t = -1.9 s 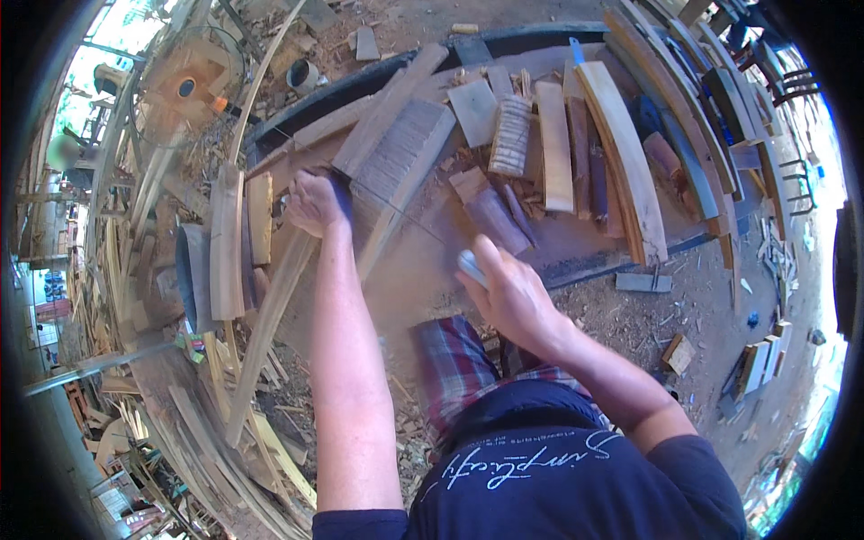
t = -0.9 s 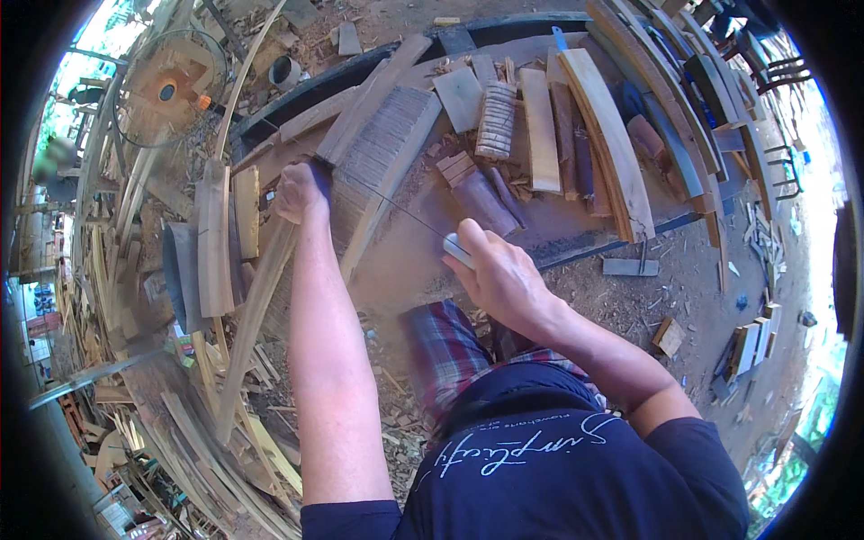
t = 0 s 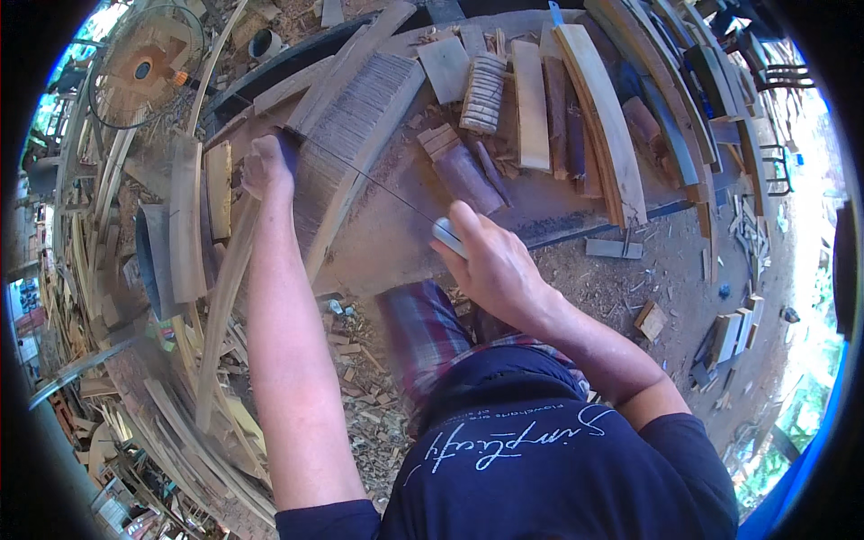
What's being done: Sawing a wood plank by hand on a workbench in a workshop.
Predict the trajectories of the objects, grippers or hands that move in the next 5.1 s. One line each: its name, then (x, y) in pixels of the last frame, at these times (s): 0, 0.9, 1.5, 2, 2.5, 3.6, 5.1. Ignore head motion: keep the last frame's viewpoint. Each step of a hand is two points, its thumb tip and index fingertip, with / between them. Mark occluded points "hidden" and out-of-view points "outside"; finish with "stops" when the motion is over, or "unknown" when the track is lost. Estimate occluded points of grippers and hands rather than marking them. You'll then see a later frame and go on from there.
hand saw with black handle: (382, 188) (368, 178) (300, 144) (281, 135) (289, 138) (315, 157) (372, 199)
long wooden plank: (242, 232) (241, 240) (242, 244) (244, 251) (250, 246) (235, 258) (243, 251)
left hand: (262, 138)/(263, 154) (264, 132)/(265, 150) (266, 128)/(266, 147) (271, 136)/(267, 151) (278, 135)/(271, 146) (288, 136)/(295, 139) (278, 137)/(289, 141)
right hand: (429, 231)/(432, 211) (413, 226)/(433, 208) (346, 181)/(360, 159) (330, 171)/(345, 148) (340, 173)/(354, 153) (363, 214)/(376, 195) (424, 252)/(436, 230)

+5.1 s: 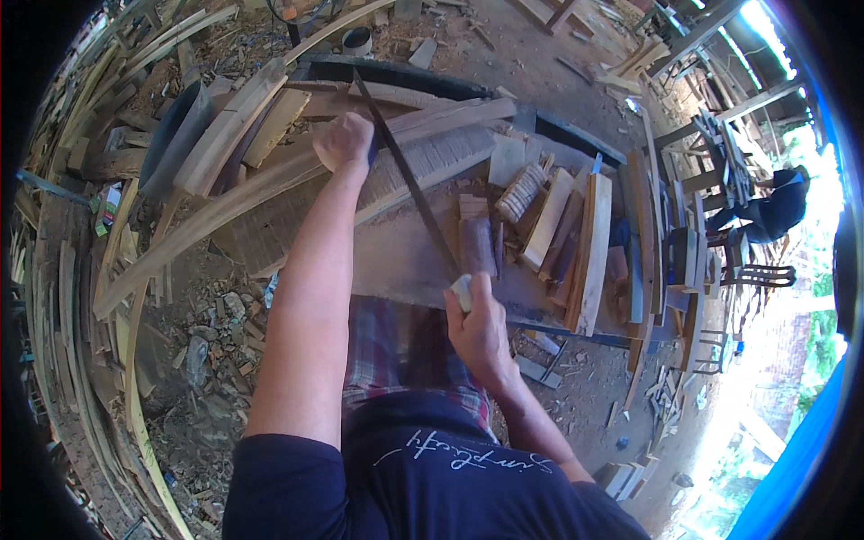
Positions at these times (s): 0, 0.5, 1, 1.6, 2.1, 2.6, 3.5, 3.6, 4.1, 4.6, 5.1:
hand saw with black handle: (425, 213) (402, 147) (406, 156) (401, 157) (426, 219) (399, 161) (420, 195) (406, 151) (429, 168) (460, 176) (529, 198)
long wooden plank: (257, 189) (254, 189) (248, 190) (254, 208) (249, 188) (248, 187) (242, 194) (234, 221) (229, 237) (239, 229) (243, 227)
left hand: (353, 123)/(355, 132) (357, 119)/(359, 127) (363, 110)/(363, 130) (355, 113)/(355, 126) (357, 115)/(355, 127) (350, 106)/(350, 123) (365, 108)/(365, 130) (378, 126)/(377, 148) (372, 117)/(363, 135) (400, 139)/(374, 141) (394, 143)/(377, 137)
right hand: (438, 273)/(458, 262) (416, 213)/(434, 203) (421, 223)/(438, 211) (422, 214)/(441, 208) (448, 295)/(472, 289) (413, 234)/(430, 226) (431, 244)/(451, 234) (418, 199)/(439, 189) (445, 246)/(463, 249) (469, 275)/(482, 279) (523, 278)/(551, 268)

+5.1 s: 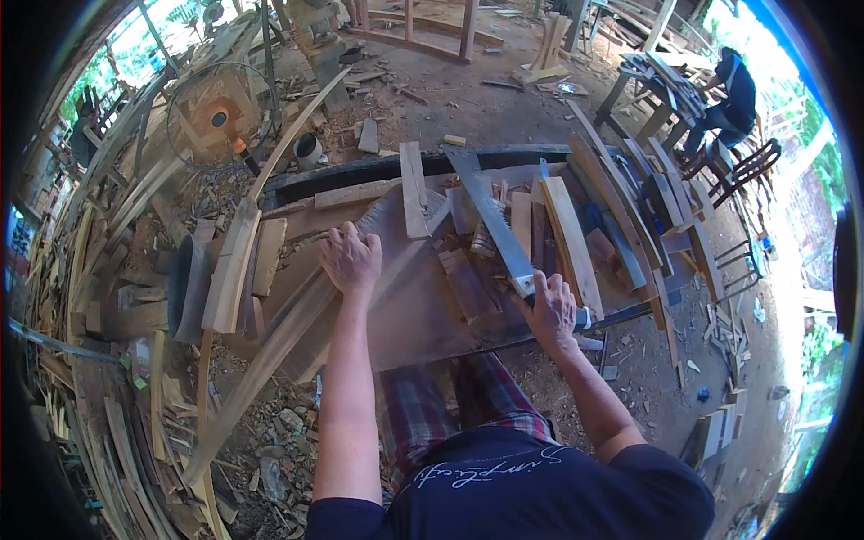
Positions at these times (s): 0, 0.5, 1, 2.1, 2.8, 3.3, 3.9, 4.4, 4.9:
hand saw with black handle: (497, 229) (500, 242) (500, 242) (500, 242) (500, 242) (500, 242) (500, 242) (501, 243) (556, 235)
long wooden plank: (274, 347) (287, 327) (292, 326) (297, 358) (288, 370) (248, 368) (358, 200) (391, 211) (390, 220)
short wooden offcut: (414, 190) (413, 179) (544, 194) hidden hidden hidden hidden hidden hidden
left hand: (367, 236)/(352, 237) (377, 247)/(361, 235) (368, 243)/(350, 233) (403, 305)/(378, 277) (343, 364)/(344, 360) (337, 391)/(324, 375) (353, 315)/(317, 299) (339, 310)/(318, 280) (325, 334)/(304, 312)
right hand: (520, 300)/(540, 279) (387, 211)/(409, 181) (557, 232)/(560, 209) (443, 323)/(441, 315) (430, 305)/(419, 313) (452, 387)/(449, 378) (513, 333)/(516, 325) (516, 308)/(535, 276) (565, 297)/(586, 277)

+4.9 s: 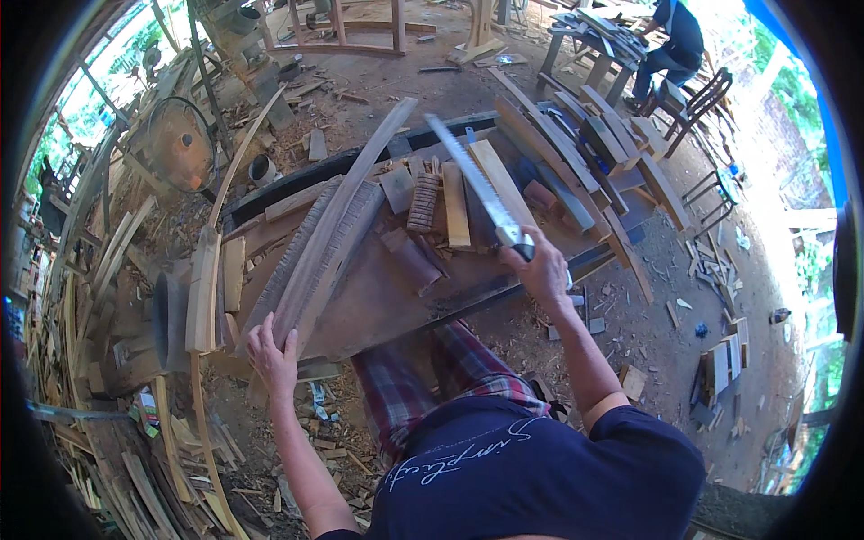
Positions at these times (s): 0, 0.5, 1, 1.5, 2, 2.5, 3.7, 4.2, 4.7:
hand saw with black handle: (486, 194) (530, 182) (525, 178) stops
long wooden plank: (331, 216) (333, 216) (328, 229) (328, 230) (307, 182) (210, 418) (252, 344) (256, 338) (256, 336)
wooden block wrapped in sandpaper: (412, 261) (412, 261) (412, 261) (416, 257) (420, 279) (410, 253) (367, 197) (336, 192) (341, 219)
left hand: (292, 333)/(270, 316) (288, 329)/(267, 317) (282, 348)/(259, 338) (306, 326)/(280, 310) (319, 336)/(300, 314) (284, 314)/(262, 314) (324, 241)/(317, 237) (331, 233)/(316, 238) (330, 234)/(319, 235)
right hand: (507, 251)/(527, 228) (542, 229)/(556, 211) (491, 238)/(499, 222) (416, 275)/(420, 244) (432, 279)/(419, 265) (409, 260)/(409, 233) (366, 206)/(369, 182) (334, 200)/(326, 184) (349, 222)/(339, 204)

